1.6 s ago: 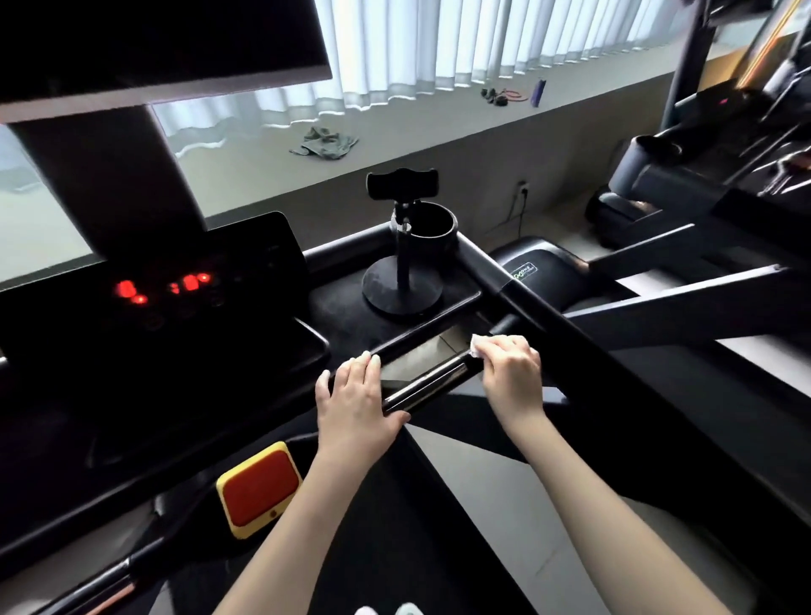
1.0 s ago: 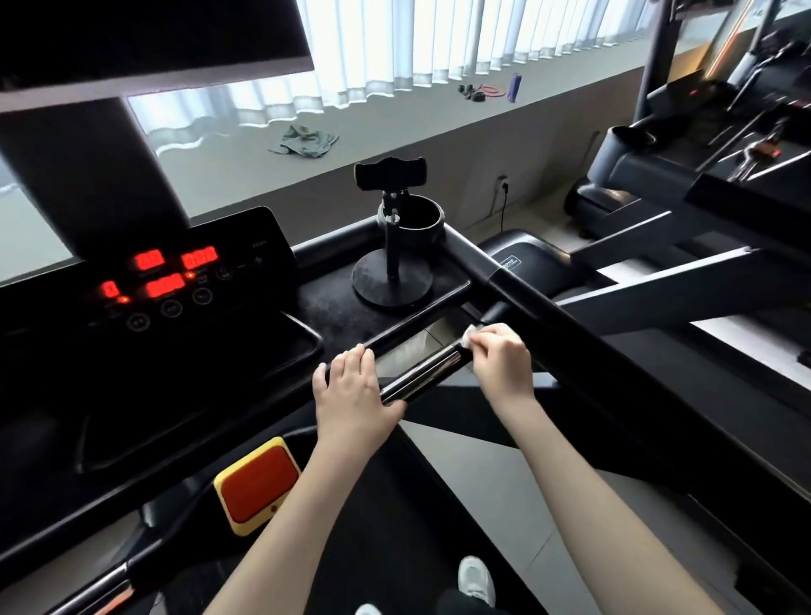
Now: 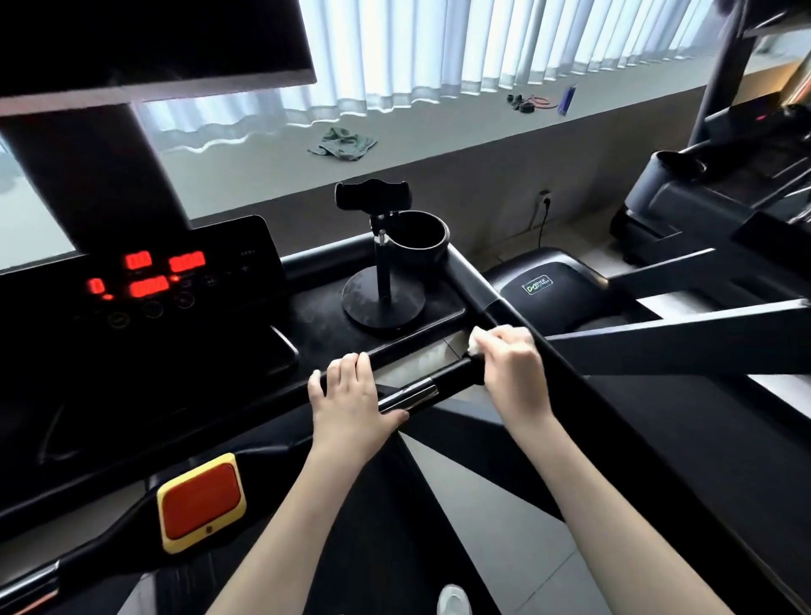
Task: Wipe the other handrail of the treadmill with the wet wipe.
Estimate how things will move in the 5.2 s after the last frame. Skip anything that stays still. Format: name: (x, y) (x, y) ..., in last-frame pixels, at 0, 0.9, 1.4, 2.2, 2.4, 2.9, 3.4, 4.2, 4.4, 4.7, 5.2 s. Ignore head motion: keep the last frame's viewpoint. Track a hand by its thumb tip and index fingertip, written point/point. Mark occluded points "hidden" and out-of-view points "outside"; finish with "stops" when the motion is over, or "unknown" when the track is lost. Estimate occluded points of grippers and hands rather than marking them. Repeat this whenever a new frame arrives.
white wet wipe: (475, 342) (487, 339) (486, 350) (488, 319) (476, 301) (457, 276) (439, 265) (454, 261) (464, 272) (452, 248) (470, 264)
left hand: (406, 401)/(358, 342) (407, 398)/(358, 340) (407, 399)/(359, 342) (443, 367)/(408, 316) (449, 351)/(418, 304) (456, 351)/(425, 333) (450, 348)/(424, 329) stops
right hand: (493, 355)/(478, 357) (508, 361)/(496, 358) (497, 365)/(488, 362) (503, 331)/(494, 328) (493, 319)/(485, 317) (469, 287)/(466, 288) (454, 282)/(454, 280) (469, 274)/(461, 277) (479, 284)/(470, 285) (456, 246)/(451, 249) (472, 263)/(466, 265)

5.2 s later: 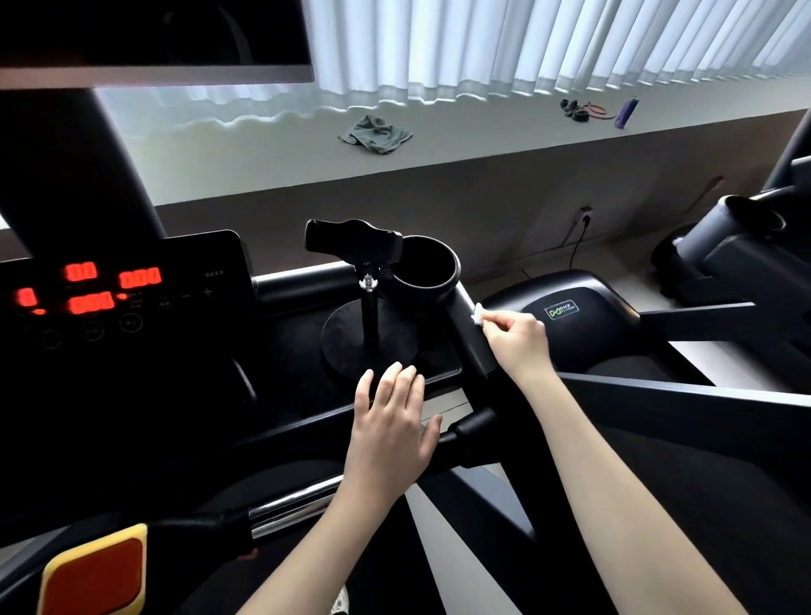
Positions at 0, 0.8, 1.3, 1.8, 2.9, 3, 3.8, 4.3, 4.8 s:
white wet wipe: (478, 313) (486, 351) (464, 354) (472, 393) (526, 396) (516, 376) (520, 414) (498, 395) (513, 413)
left hand: (433, 413)/(410, 383) (431, 413)/(409, 384) (430, 414)/(408, 386) (429, 414)/(409, 387) (437, 421)/(416, 389) (437, 420)/(416, 388) (435, 418)/(418, 388) (437, 421)/(420, 388) (446, 428)/(423, 384)
right hand: (480, 313)/(474, 313) (497, 363)/(484, 356) (477, 359)/(467, 360) (497, 405)/(478, 406) (536, 405)/(525, 403) (525, 382)/(513, 381) (535, 440)/(521, 430) (507, 416)/(494, 412) (523, 426)/(508, 432)

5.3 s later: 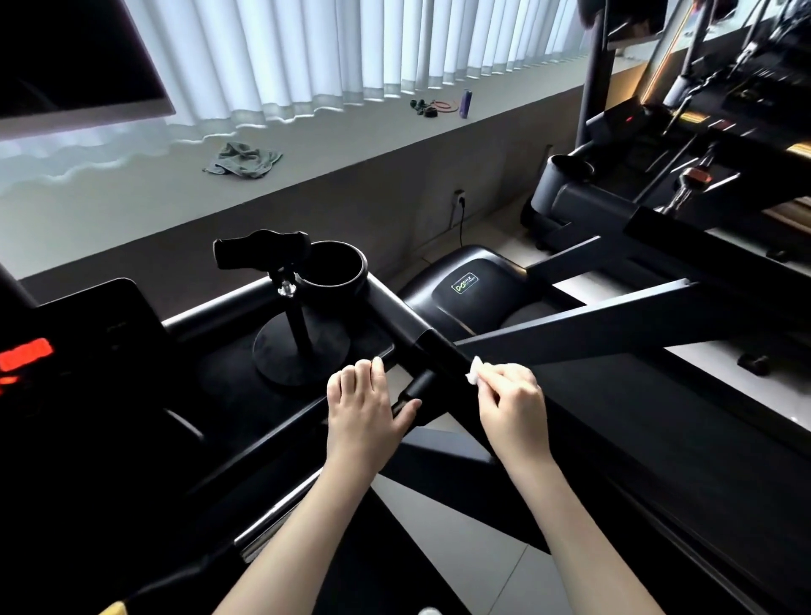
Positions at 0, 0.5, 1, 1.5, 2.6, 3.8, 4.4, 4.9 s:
white wet wipe: (475, 370) (472, 373) (457, 371) (465, 391) (476, 387) (510, 410) (510, 402) (512, 404)
left hand: (411, 397)/(366, 369) (411, 396)/(366, 368) (410, 396)/(365, 367) (411, 397)/(368, 365) (409, 401)/(373, 365) (425, 398)/(411, 358) (462, 396)/(459, 364) (465, 403)/(458, 364)
right hand: (481, 378)/(473, 381) (485, 379)/(472, 383) (470, 387)/(458, 387) (475, 404)/(464, 392) (485, 390)/(475, 397) (525, 418)/(512, 431) (527, 408)/(512, 420) (525, 409)/(512, 422)

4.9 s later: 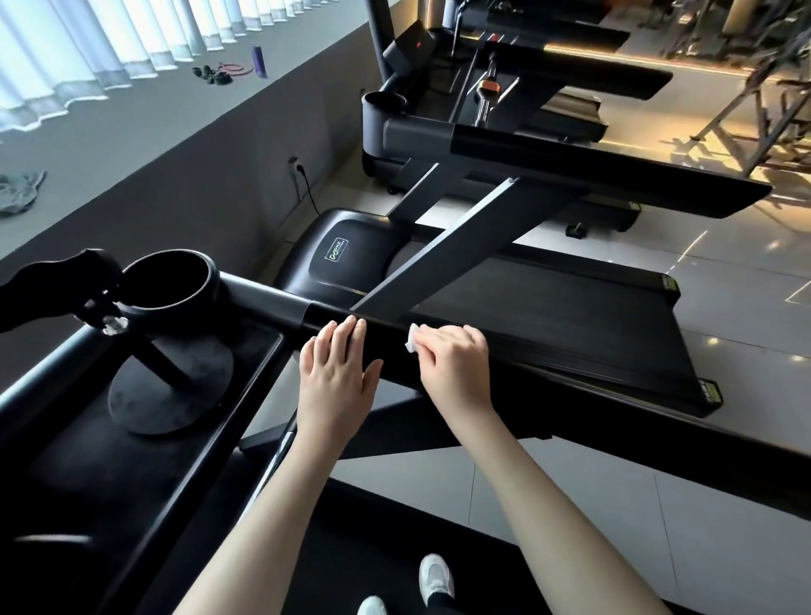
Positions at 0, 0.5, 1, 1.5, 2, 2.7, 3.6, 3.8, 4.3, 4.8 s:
white wet wipe: (413, 337) (435, 351) (465, 355) (468, 357) (454, 354) (505, 365) (502, 366) (545, 381) (535, 377) (538, 382)
left hand: (373, 357)/(353, 325) (387, 351)/(376, 322) (386, 350)/(376, 323) (391, 350)/(375, 323) (395, 351)/(375, 326) (429, 362)/(423, 336) (428, 365)/(420, 337) (429, 367)/(420, 337) stops
right hand: (425, 337)/(419, 354) (448, 349)/(443, 364) (480, 356)/(470, 364) (481, 360)/(471, 358) (467, 356)/(455, 367) (519, 370)/(503, 377) (515, 381)/(501, 380) (557, 393)/(542, 395) (552, 390)/(535, 395) (554, 390)/(542, 399)

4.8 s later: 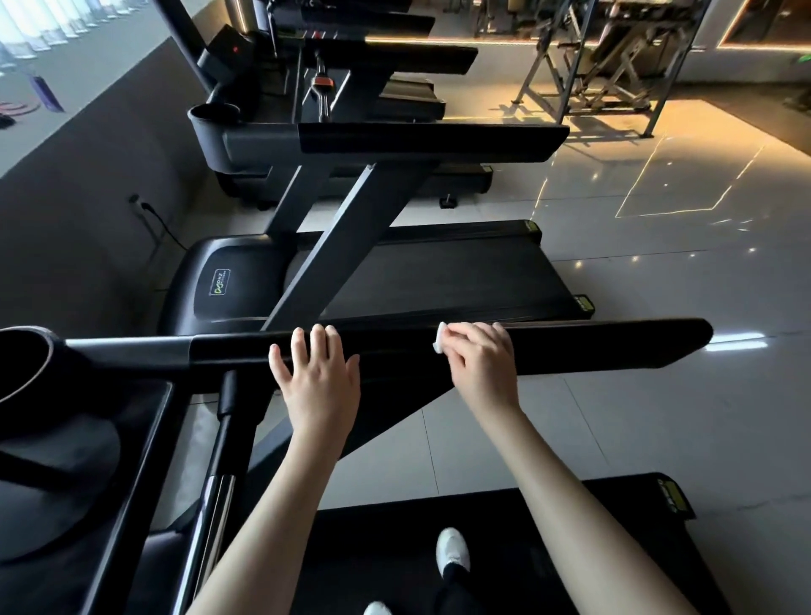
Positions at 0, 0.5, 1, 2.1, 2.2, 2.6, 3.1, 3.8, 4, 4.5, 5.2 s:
white wet wipe: (440, 337) (490, 327) (478, 333) (512, 332) (524, 330) (545, 327) (544, 325) (546, 327) (566, 325) (549, 328) (555, 329)
left hand: (346, 364)/(321, 335) (398, 361)/(392, 329) (407, 360)/(392, 342) (457, 358)/(453, 333) (458, 360)/(452, 339) (457, 362)/(449, 344) (455, 364)/(449, 344) (459, 361)/(449, 347) (459, 364)/(449, 347) (479, 360)/(477, 343) (478, 362)/(476, 343)
right hand: (455, 339)/(447, 351) (504, 331)/(492, 341) (493, 334)/(483, 341) (522, 333)/(514, 338) (536, 331)/(528, 336) (559, 334)/(549, 336) (557, 332)/(545, 337) (557, 332)/(547, 337) (576, 331)/(566, 336) (558, 342)/(553, 339) (564, 341)/(558, 341)

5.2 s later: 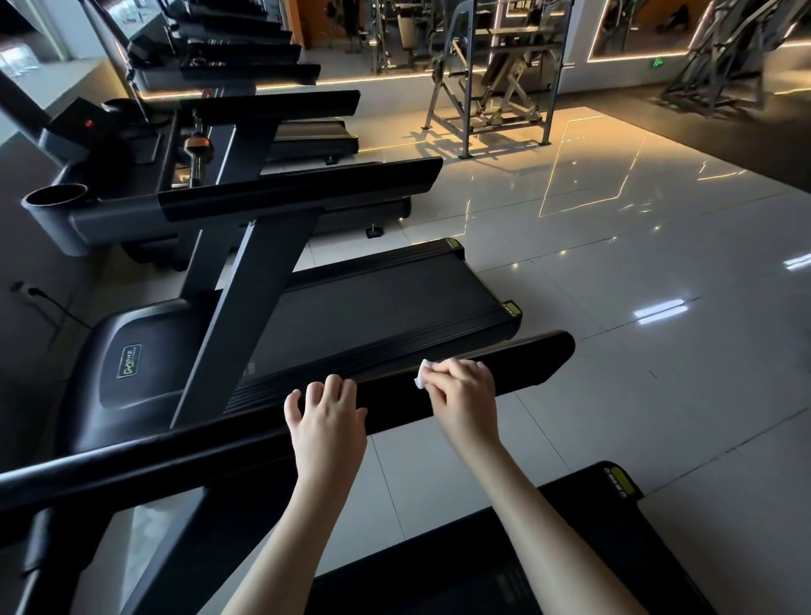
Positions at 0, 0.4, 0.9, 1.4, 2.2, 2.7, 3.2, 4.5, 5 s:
white wet wipe: (423, 373) (439, 369) (454, 361) (450, 366) (469, 357) (479, 356) (486, 354) (519, 347) (504, 349)
left hand: (353, 424)/(343, 406) (353, 425)/(343, 407) (359, 419)/(347, 407) (393, 412)/(384, 389) (392, 411)/(384, 388) (397, 407)/(384, 392) (399, 403)/(389, 391) (433, 396)/(423, 381) (454, 398)/(446, 377)
right hand: (434, 383)/(426, 386) (451, 376)/(442, 380) (465, 368)/(454, 369) (465, 375)/(455, 373) (477, 366)/(468, 369) (488, 361)/(480, 367) (499, 359)/(490, 369) (529, 355)/(523, 360) (515, 351)/(511, 361)

